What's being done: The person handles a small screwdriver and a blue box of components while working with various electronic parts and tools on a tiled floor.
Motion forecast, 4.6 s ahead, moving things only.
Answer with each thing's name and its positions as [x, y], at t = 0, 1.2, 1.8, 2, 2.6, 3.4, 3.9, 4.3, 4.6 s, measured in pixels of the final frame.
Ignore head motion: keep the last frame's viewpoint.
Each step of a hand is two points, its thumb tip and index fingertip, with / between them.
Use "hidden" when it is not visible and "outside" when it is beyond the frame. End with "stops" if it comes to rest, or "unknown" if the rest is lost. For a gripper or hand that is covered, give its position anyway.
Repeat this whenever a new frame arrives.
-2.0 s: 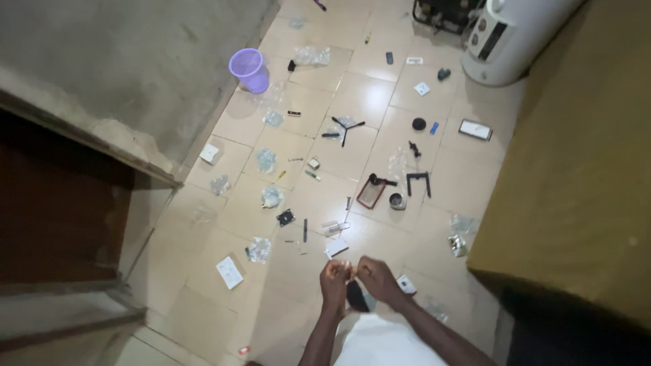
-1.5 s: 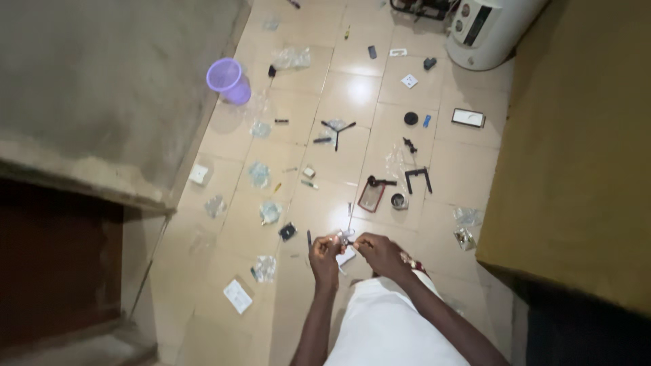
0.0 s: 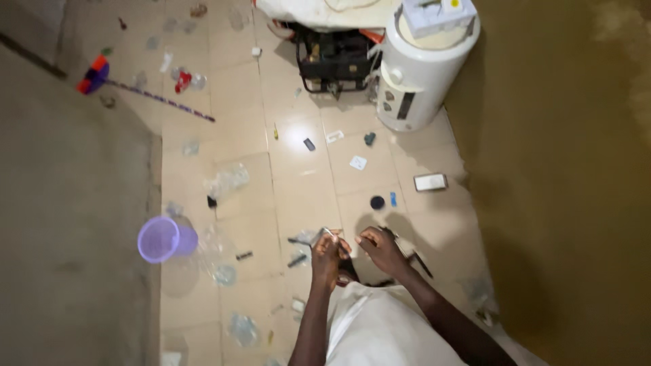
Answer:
small black screwdriver: [332, 236] [313, 77] [340, 36] [345, 16] outside outside [447, 4] [460, 15] [464, 14]
left hand: [336, 234]/[341, 237] [308, 73]/[311, 74] [341, 24]/[344, 29] [345, 2]/[348, 7] outside outside outside [459, 5]/[456, 8] [463, 2]/[466, 5]
right hand: [358, 239]/[361, 242] [321, 73]/[323, 78] [343, 33]/[343, 43] [345, 12]/[344, 23] outside outside outside outside outside

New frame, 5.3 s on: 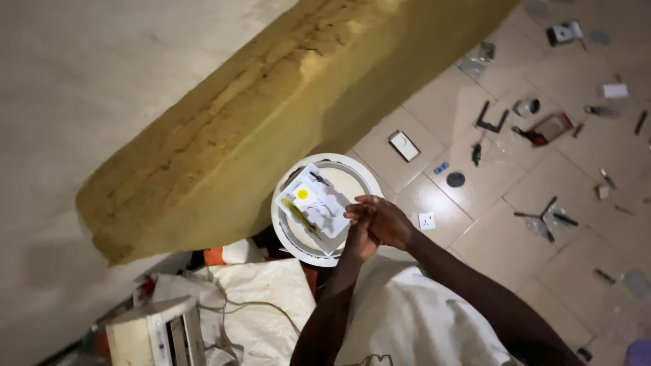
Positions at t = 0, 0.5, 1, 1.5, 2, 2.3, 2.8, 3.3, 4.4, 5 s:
left hand: [369, 212]/[375, 207] [422, 206]/[428, 198] [517, 189]/[519, 183] [555, 167]/[561, 164] [549, 69]/[549, 75] [542, 33]/[547, 39] outside outside outside outside
right hand: [375, 197]/[356, 199] [437, 191]/[419, 186] [564, 166]/[545, 158] [615, 133]/[597, 127] [611, 14]/[599, 13] outside outside outside outside outside

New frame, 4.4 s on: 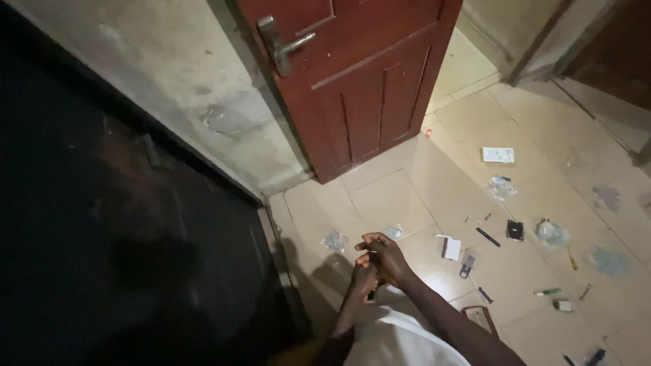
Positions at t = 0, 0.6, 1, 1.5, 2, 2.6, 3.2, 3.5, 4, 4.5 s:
left hand: [381, 261]/[379, 256] [340, 192]/[345, 194] [338, 152]/[342, 154] [367, 139]/[369, 143] [338, 157]/[337, 161] [317, 201]/[316, 202] [330, 210]/[335, 211] [358, 221]/[358, 222] [380, 234]/[380, 235] [378, 233]/[376, 233]
right hand: [368, 239]/[364, 238] [332, 166]/[329, 168] [336, 116]/[333, 118] [373, 106]/[371, 111] [351, 136]/[351, 137] [333, 189]/[335, 188] [343, 220]/[343, 219] [367, 228]/[366, 228] [380, 239]/[381, 241] [376, 235]/[377, 241]

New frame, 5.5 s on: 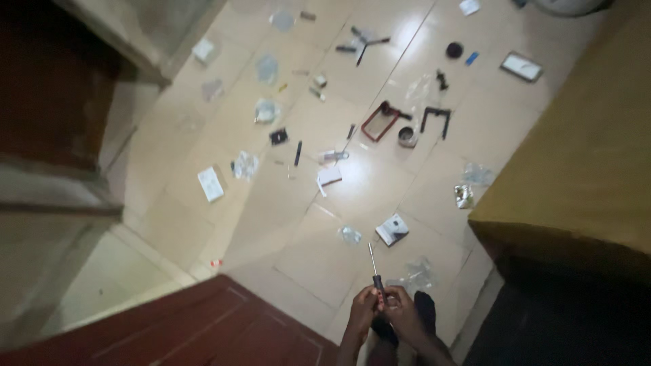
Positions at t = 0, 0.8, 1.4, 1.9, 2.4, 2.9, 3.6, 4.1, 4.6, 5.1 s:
large screwdriver with black and red handle: [377, 279] [419, 248] [509, 163] [505, 65] outside outside outside outside outside outside
left hand: [375, 291]/[382, 292] [425, 260]/[425, 253] [509, 155]/[509, 171] [515, 53]/[505, 64] outside outside outside outside outside outside
right hand: [380, 302]/[383, 290] [441, 213]/[431, 217] [563, 130]/[548, 139] [561, 42]/[542, 51] outside outside outside outside outside outside

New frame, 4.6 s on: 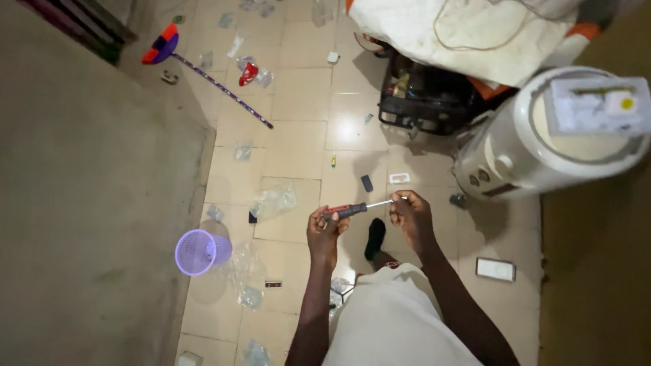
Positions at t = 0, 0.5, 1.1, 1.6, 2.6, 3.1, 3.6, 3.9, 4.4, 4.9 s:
large screwdriver with black and red handle: [360, 207] [317, 115] [264, 37] outside outside outside outside outside outside outside
left hand: [335, 214]/[327, 206] [286, 127]/[279, 119] [239, 48]/[239, 45] outside outside outside outside outside outside outside
right hand: [396, 196]/[393, 198] [349, 106]/[346, 103] [294, 23]/[295, 26] outside outside outside outside outside outside outside

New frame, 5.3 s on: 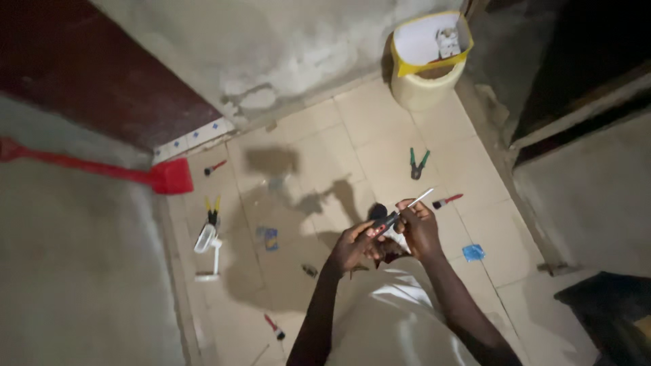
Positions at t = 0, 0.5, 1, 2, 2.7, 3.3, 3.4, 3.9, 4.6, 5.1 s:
large screwdriver with black and red handle: [395, 217] [384, 102] [391, 39] outside [437, 4] [452, 30] [455, 27] [453, 36] stops
left hand: [373, 230]/[375, 221] [376, 128]/[377, 126] [376, 77]/[382, 63] [374, 11]/[381, 13] [406, 4]/[409, 12] [416, 29]/[415, 36] [416, 32]/[415, 39] [413, 36]/[412, 43] [408, 35]/[409, 39] outside
right hand: [402, 204]/[399, 205] [395, 96]/[394, 102] [379, 65]/[378, 75] outside/[386, 0] [414, 19]/[416, 22] [446, 38]/[442, 47] [446, 37]/[455, 38] [443, 46]/[453, 46] [422, 34]/[420, 37] outside

